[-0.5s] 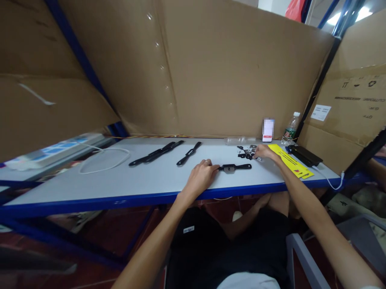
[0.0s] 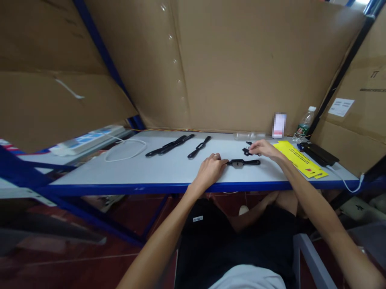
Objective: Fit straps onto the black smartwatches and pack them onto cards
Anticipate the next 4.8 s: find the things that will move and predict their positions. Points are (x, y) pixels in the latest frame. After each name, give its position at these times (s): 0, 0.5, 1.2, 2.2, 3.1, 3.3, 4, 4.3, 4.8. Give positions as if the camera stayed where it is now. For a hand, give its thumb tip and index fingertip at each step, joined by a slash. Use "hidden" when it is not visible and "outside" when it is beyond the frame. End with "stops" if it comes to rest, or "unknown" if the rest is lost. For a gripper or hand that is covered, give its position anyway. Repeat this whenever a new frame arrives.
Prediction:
small black cover plate: (247, 152) (238, 163) (237, 163) (238, 163) (239, 162) (235, 163) hidden hidden hidden
left hand: (225, 165)/(228, 162) (225, 165)/(228, 162) (225, 164)/(228, 162) (221, 169)/(236, 166) (220, 169)/(236, 165) (221, 169)/(236, 166) (222, 167)/(230, 161) stops
right hand: (251, 152)/(250, 153) (240, 162)/(239, 162) (240, 167)/(239, 165) (246, 163)/(245, 161) (246, 159)/(245, 157) (239, 163)/(236, 162) (241, 160)/(236, 160) stops

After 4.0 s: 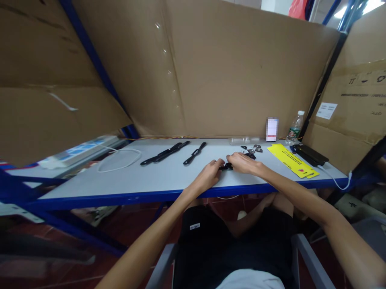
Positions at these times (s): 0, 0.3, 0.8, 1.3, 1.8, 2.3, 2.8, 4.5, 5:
right hand: (236, 163)/(231, 163) (233, 164)/(228, 164) (234, 162)/(228, 163) (232, 163)/(229, 165) (234, 164)/(232, 167) (232, 164)/(229, 165) (232, 162)/(229, 165) (250, 135)/(249, 134) (233, 162)/(231, 165)

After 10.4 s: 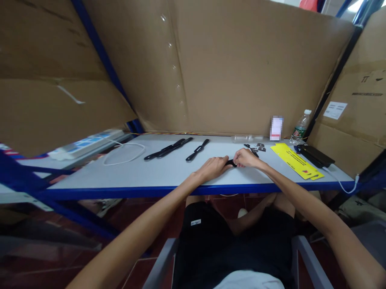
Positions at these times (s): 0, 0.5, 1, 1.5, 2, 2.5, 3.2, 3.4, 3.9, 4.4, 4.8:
left hand: (231, 166)/(227, 165) (232, 167)/(225, 166) (234, 166)/(225, 165) (233, 168)/(228, 159) (235, 165)/(232, 161) (238, 164)/(232, 159) (238, 163)/(231, 162) (238, 164)/(232, 160) (238, 164)/(233, 160) (238, 166)/(235, 158) (239, 166)/(237, 158)
right hand: (236, 163)/(234, 165) (235, 165)/(236, 168) (238, 161)/(235, 164) (235, 160)/(236, 163) (236, 159)/(237, 162) (239, 156)/(235, 156) (235, 158)/(235, 161) (235, 156)/(237, 161) (237, 152)/(240, 157) (241, 155)/(241, 156) (244, 154)/(243, 156)

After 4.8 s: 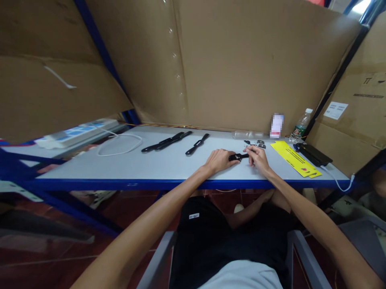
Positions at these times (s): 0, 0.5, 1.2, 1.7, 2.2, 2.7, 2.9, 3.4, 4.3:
right hand: (245, 150)/(244, 152) (246, 150)/(245, 150) (247, 155)/(246, 154) (244, 155)/(242, 154) (246, 155)/(243, 154) (245, 157)/(240, 154) (244, 157)/(241, 154) (240, 158)/(235, 156) (240, 159)/(236, 157)

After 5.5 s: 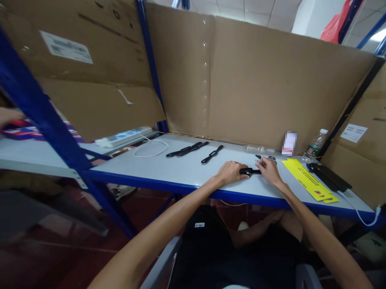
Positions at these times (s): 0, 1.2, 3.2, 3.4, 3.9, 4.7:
black strap-shaped body: (247, 171) (243, 169) (231, 152) stops
black strap-shaped body: (212, 154) (212, 154) (255, 141) (250, 142) (250, 166) (247, 168)
small black cover plate: (246, 171) (244, 169) hidden hidden (231, 152) (231, 152)
left hand: (248, 176)/(248, 166) (238, 171)/(233, 174) (257, 139)/(256, 137) (251, 139)/(249, 138) (240, 172)/(243, 164) (234, 172)/(233, 169)
right hand: (255, 163)/(256, 166) (255, 173)/(252, 169) (205, 195)/(210, 170) (231, 184)/(223, 173) (264, 169)/(268, 169) (268, 166)/(265, 167)

